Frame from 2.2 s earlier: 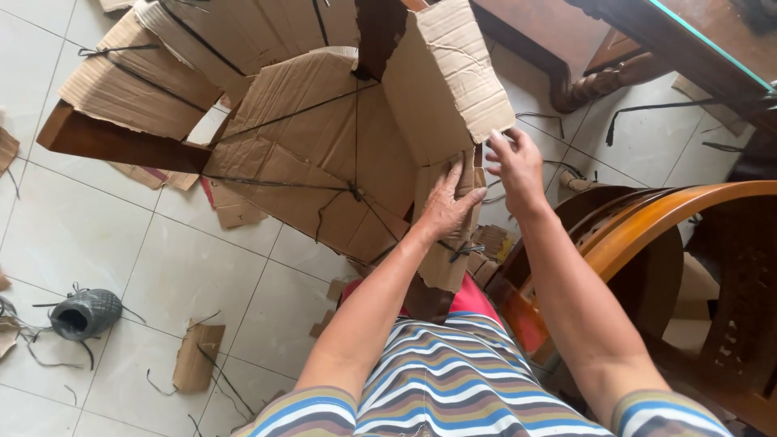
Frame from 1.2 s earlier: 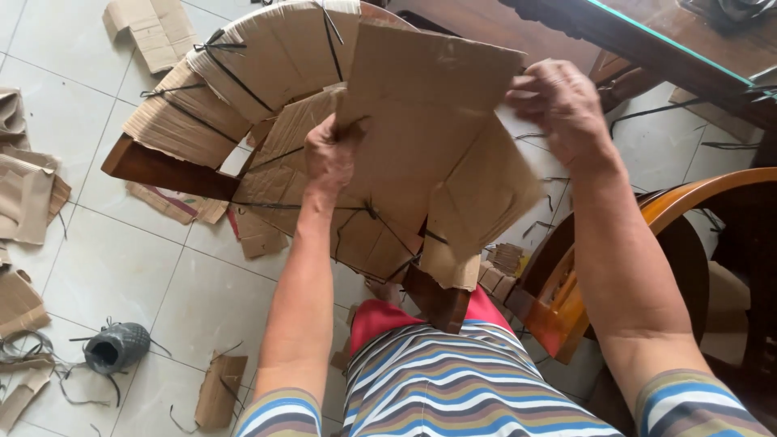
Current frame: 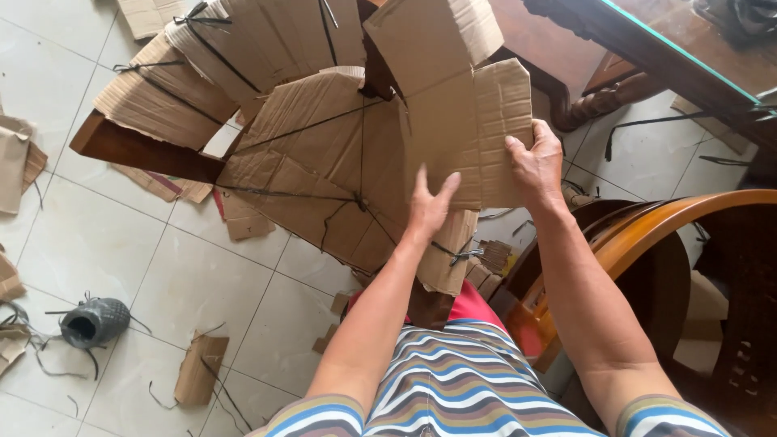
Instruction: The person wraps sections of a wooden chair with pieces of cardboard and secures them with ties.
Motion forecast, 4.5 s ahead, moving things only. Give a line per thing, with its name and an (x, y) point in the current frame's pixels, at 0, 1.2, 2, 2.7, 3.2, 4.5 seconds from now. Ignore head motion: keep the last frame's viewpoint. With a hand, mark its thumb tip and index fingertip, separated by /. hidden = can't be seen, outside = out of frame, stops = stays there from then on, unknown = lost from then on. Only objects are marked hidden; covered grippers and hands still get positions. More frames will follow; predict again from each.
creased brown cardboard sheet with flaps: (452, 103) (436, 82) (390, 102) (423, 71) (416, 66) (427, 70)
left hand: (459, 176)/(423, 167) (447, 143)/(423, 146) (410, 140)/(391, 150) (462, 133)/(428, 132) (461, 113)/(427, 115) (482, 130)/(441, 130)
right hand: (506, 139)/(509, 124) (481, 120)/(478, 104) (451, 152)/(438, 144) (477, 107)/(473, 90) (473, 82)/(466, 62) (485, 106)/(494, 86)

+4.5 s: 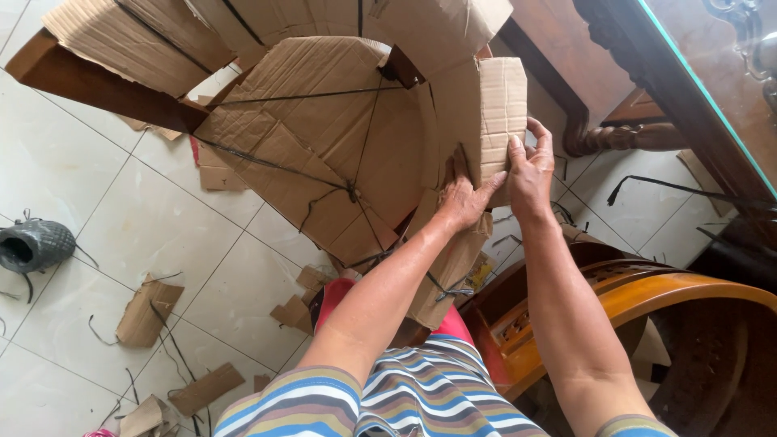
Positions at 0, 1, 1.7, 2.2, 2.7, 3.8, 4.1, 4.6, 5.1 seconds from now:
creased brown cardboard sheet with flaps: (461, 79) (461, 76) (461, 77) (456, 77) (457, 76) (459, 64) (455, 66) (457, 56) (464, 54)
left hand: (505, 170)/(458, 148) (440, 110)/(433, 124) (437, 94)/(438, 115) (431, 106)/(442, 135) (431, 110)/(439, 134) (495, 246)/(467, 194) (481, 242)/(470, 195) (502, 229)/(469, 181) (510, 192)/(472, 169)
right hand: (513, 137)/(529, 117) (470, 148)/(516, 101) (473, 148)/(517, 98) (473, 145)/(515, 95) (472, 147)/(515, 98) (473, 143)/(512, 92) (476, 146)/(515, 90) (477, 150)/(515, 97) (481, 132)/(515, 94)

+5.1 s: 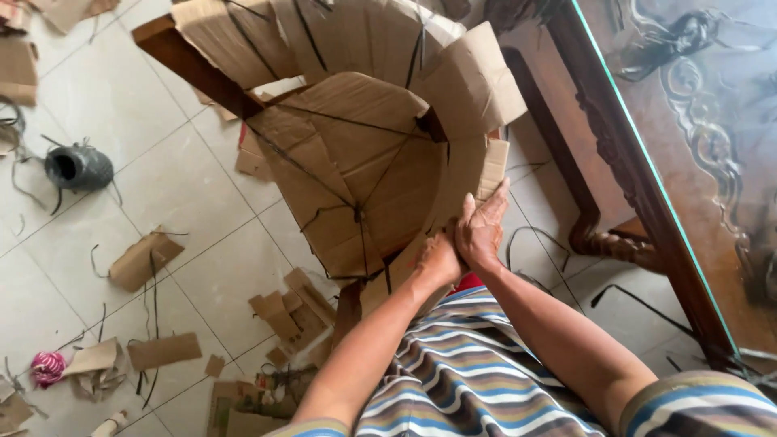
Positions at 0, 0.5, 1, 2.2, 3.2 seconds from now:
left hand: (476, 257)/(453, 227) (459, 258)/(450, 237) (496, 228)/(463, 211) (490, 201)/(471, 190) (467, 193)/(455, 194)
right hand: (468, 199)/(505, 178) (444, 117)/(472, 57) (461, 92)/(468, 32) (464, 130)/(497, 81) (486, 180)/(494, 184)

